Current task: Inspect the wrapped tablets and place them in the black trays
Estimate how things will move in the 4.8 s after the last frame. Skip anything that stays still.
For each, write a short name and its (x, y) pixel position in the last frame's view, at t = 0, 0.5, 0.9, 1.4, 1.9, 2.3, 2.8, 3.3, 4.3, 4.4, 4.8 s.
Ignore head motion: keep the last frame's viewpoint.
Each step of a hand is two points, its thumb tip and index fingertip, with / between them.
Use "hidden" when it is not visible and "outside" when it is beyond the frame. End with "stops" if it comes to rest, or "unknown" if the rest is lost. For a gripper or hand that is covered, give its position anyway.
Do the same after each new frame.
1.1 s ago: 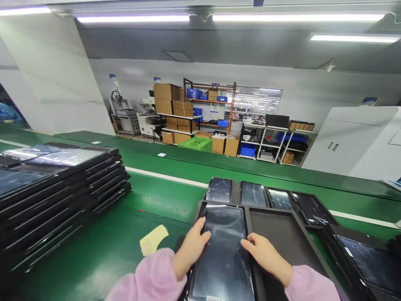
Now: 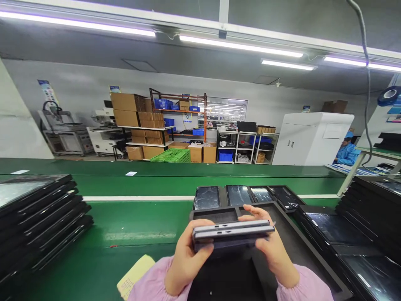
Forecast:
wrapped tablet: (232, 235) (231, 256) (222, 248) (228, 236) (219, 225) (220, 220) (220, 220) (222, 228) (223, 240) (222, 237) (223, 235)
wrapped tablet: (232, 227) (233, 267) (224, 257) (237, 234) (223, 223) (225, 217) (224, 217) (227, 224) (229, 237) (228, 234) (228, 231)
left hand: (211, 244)/(208, 225) (211, 280)/(212, 253) (203, 267)/(206, 246) (216, 204)/(215, 203) (216, 198)/(217, 196) (217, 200)/(218, 197) (219, 203)/(219, 196) stops
right hand: (253, 243)/(249, 214) (263, 278)/(253, 249) (249, 270)/(243, 236) (231, 235)/(222, 220) (218, 198)/(218, 196) (221, 199)/(219, 197) (222, 203)/(219, 196) (222, 205)/(219, 196) (224, 209)/(218, 194) (223, 209)/(218, 194) (223, 206)/(219, 195)

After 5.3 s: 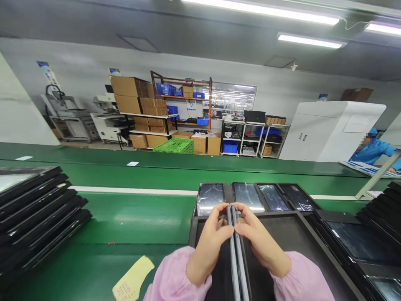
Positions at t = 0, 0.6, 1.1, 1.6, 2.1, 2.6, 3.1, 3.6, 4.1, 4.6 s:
wrapped tablet: (233, 253) (237, 247) (240, 266) (236, 274) outside outside (245, 272) (236, 236) (244, 264) (244, 276)
wrapped tablet: (240, 253) (244, 247) (248, 266) (245, 274) outside outside (256, 274) (244, 237) (253, 265) (253, 278)
left hand: (233, 229)/(230, 207) (244, 255)/(237, 213) (241, 247)/(235, 210) (232, 221)/(232, 207) (229, 222)/(226, 206) (232, 258)/(234, 221) (230, 197)/(238, 188) (229, 222)/(221, 198) (234, 231)/(232, 204) (229, 214)/(229, 197)
right hand: (234, 228)/(230, 209) (240, 251)/(235, 216) (241, 241)/(235, 211) (235, 226)/(230, 208) (236, 233)/(236, 208) (253, 246)/(248, 219) (238, 202)/(236, 190) (239, 223)/(237, 203) (249, 240)/(245, 212) (246, 222)/(238, 203)

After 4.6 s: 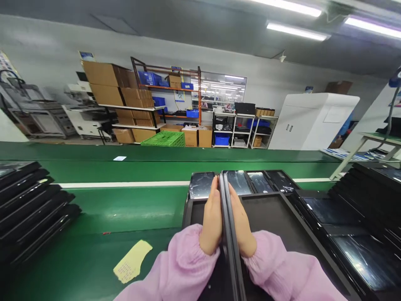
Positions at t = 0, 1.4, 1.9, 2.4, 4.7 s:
wrapped tablet: (235, 234) (224, 224) (225, 223) (226, 223) (239, 217)
left hand: (216, 189)/(217, 177) (208, 240)/(208, 226) unknown
right hand: (230, 195)/(224, 182) (242, 195)/(250, 207) unknown

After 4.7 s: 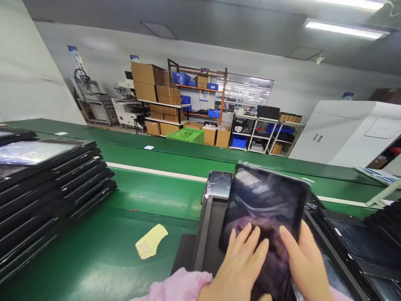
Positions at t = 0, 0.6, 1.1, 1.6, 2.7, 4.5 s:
wrapped tablet: hidden (228, 253) (224, 229) (288, 185) hidden (279, 192)
wrapped tablet: (263, 226) (303, 266) (297, 264) (340, 192) hidden (306, 195)
black two-slot tray: (263, 251) (263, 251) (261, 245) (321, 193) hidden (293, 194)
clear plastic film: hidden hidden hidden (339, 232) (339, 232) (236, 262)
left hand: (275, 300)/(269, 242) (212, 285)/(215, 254) unknown
right hand: (278, 229)/(273, 216) (312, 249)/(305, 230) outside/(361, 291) (389, 207)/(376, 204) unknown

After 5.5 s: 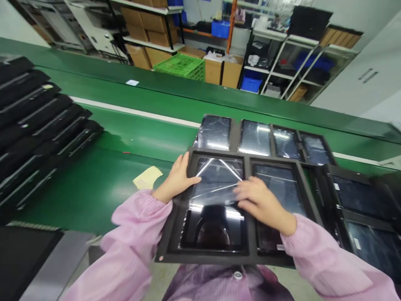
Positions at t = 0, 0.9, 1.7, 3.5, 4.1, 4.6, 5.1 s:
wrapped tablet: (279, 205) (279, 205) (279, 205) (279, 205) (283, 212) (215, 213) (215, 201)
clear plastic film: (213, 184) (218, 190) (218, 190) (218, 190) (218, 190) hidden hidden
clear plastic film: (279, 205) (279, 205) (279, 205) (280, 233) (277, 206) (213, 205) (216, 196)
left hand: (198, 177)/(186, 153) (271, 251)/(266, 250) (271, 259)/(270, 255) (263, 237)/(273, 231) (277, 197)/(269, 190) (212, 186)/(209, 167) (199, 184)/(195, 168)
right hand: (238, 204)/(235, 202) (290, 174)/(287, 166) (311, 184)/(311, 171) (320, 234)/(308, 226) (297, 216)/(295, 202) (283, 211)/(274, 201) (232, 182)/(233, 186)

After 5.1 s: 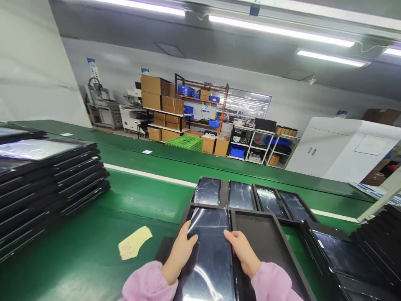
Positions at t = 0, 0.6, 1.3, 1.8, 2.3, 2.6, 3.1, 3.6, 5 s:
wrapped tablet: hidden (218, 229) (213, 288) (217, 264) (233, 241) (215, 230) (213, 219) stops
wrapped tablet: (208, 253) (217, 237) (211, 273) (215, 253) (218, 239) (210, 230) (209, 219) stops
clear plastic film: (208, 251) (216, 250) hidden hidden hidden hidden hidden hidden hidden
left hand: (195, 235)/(192, 221) (195, 240)/(192, 230) outside/(189, 265) (183, 270)/(195, 246) (208, 212)/(209, 211) (210, 198)/(212, 191) (211, 197)/(213, 192) (211, 199)/(212, 193) (211, 203)/(213, 192)
right hand: (222, 231)/(224, 237) (234, 251)/(236, 234) outside/(237, 267) (240, 270)/(235, 246) (223, 232)/(218, 218) (213, 213)/(212, 212) (213, 196)/(212, 193) (213, 196)/(213, 194) (214, 203)/(212, 193)

